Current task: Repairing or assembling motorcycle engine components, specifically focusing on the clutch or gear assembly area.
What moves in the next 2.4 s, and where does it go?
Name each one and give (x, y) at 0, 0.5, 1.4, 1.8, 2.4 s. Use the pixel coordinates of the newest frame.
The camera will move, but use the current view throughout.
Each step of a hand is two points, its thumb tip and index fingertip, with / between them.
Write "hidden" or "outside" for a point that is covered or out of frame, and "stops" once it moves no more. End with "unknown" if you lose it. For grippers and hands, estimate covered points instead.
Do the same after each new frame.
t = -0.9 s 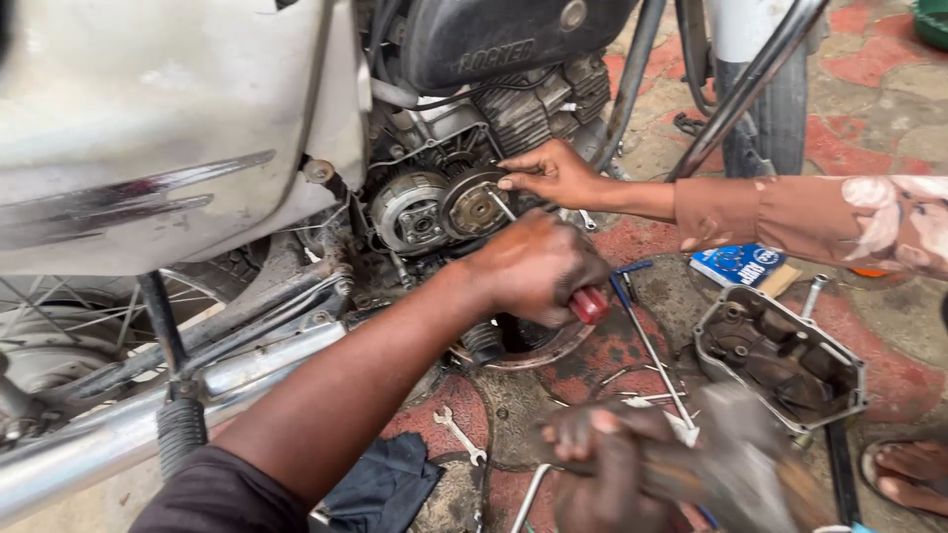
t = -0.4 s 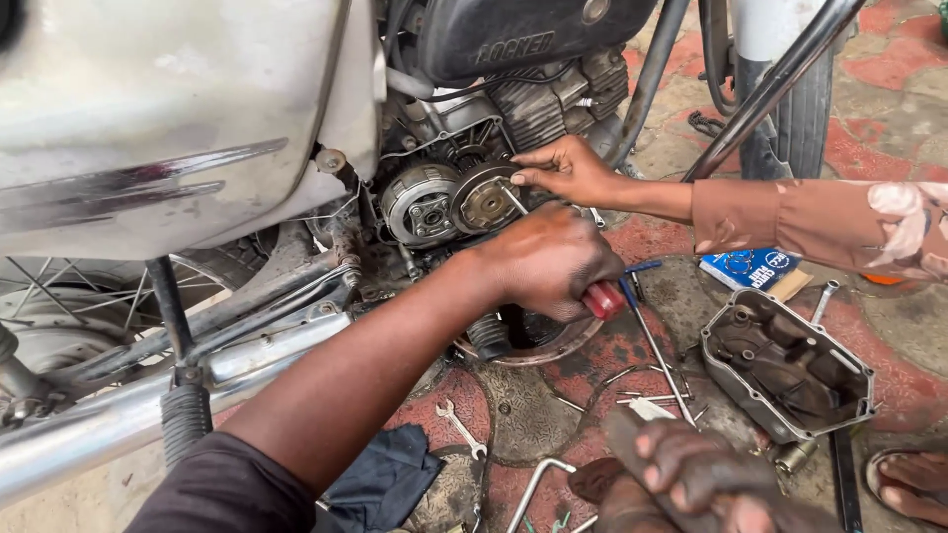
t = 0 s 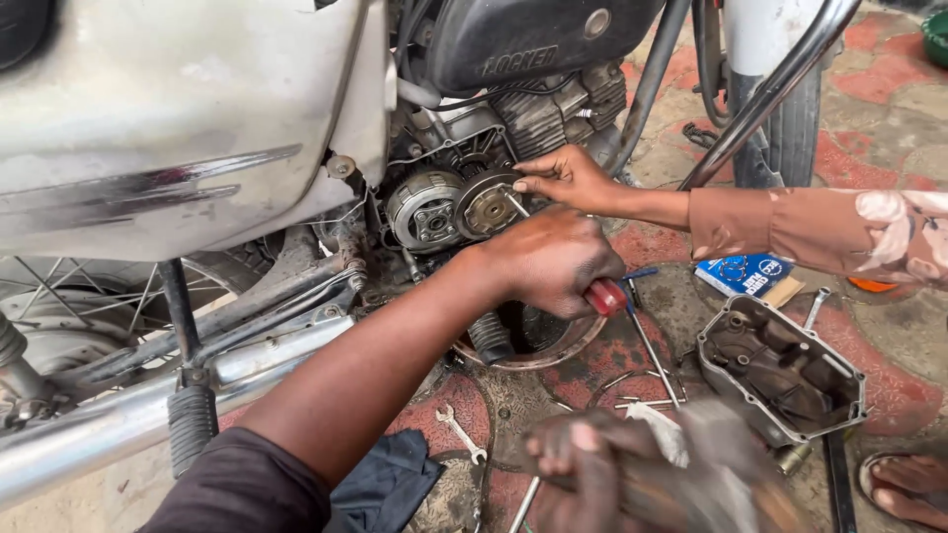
red-handled screwdriver: (600, 293) (596, 293) (643, 385) (566, 350) (559, 350)
wooden-handled sledge hammer: (696, 481) (714, 417) (703, 408) stops
left hand: (587, 302)/(581, 286) (584, 306)/(585, 288) (620, 368)/(633, 348) (566, 360)/(561, 333) (555, 360)/(558, 334)
right hand: (519, 189)/(507, 174) (619, 392)/(623, 413) (646, 383)/(638, 393) (647, 388)/(642, 401) (647, 390)/(643, 400)

